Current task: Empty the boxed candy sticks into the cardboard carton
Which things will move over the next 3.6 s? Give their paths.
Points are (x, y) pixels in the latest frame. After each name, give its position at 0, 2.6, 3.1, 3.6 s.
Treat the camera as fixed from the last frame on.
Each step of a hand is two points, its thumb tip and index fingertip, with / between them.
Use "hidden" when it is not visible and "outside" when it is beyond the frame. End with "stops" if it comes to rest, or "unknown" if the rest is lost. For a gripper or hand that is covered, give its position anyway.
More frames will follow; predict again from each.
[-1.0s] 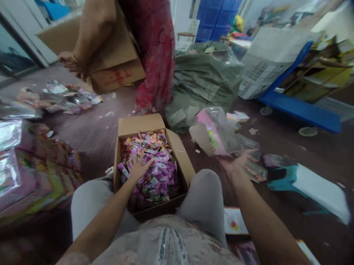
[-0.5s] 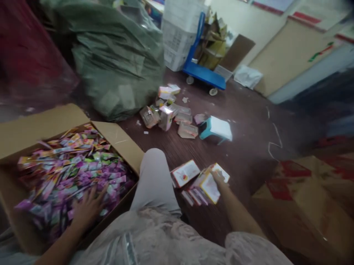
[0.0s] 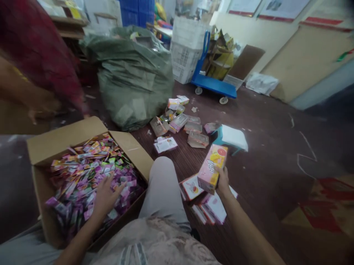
pink and yellow candy box: (212, 167) (86, 167) (94, 168) (116, 139)
left hand: (123, 183)/(116, 173) (32, 193)/(66, 175) (34, 181)/(51, 170) (72, 164)/(69, 155)
right hand: (214, 166)/(218, 163) (105, 167)/(113, 147) unknown

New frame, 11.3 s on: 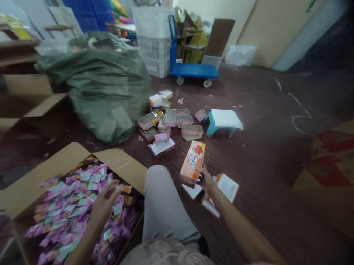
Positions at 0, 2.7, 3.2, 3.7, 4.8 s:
orange candy box: (193, 163) (66, 248) (99, 203) (62, 208) (123, 100)
right hand: (196, 168)/(196, 161) outside/(95, 214) (121, 210)/(123, 184) (95, 220)/(103, 187) (103, 140)/(107, 137)

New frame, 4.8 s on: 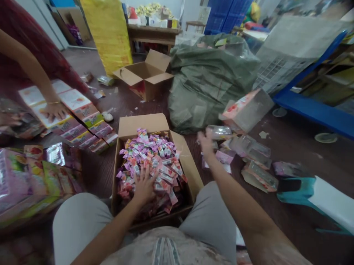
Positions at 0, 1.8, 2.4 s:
left hand: (161, 193)/(159, 172) (207, 191)/(192, 172) (160, 193)/(160, 183)

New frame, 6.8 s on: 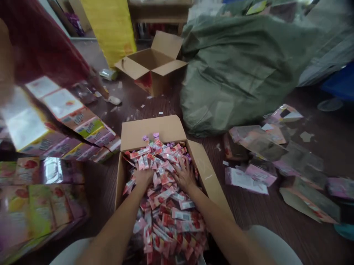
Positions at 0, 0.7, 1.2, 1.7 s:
right hand: (172, 173)/(171, 163) (209, 203)/(205, 188) outside outside

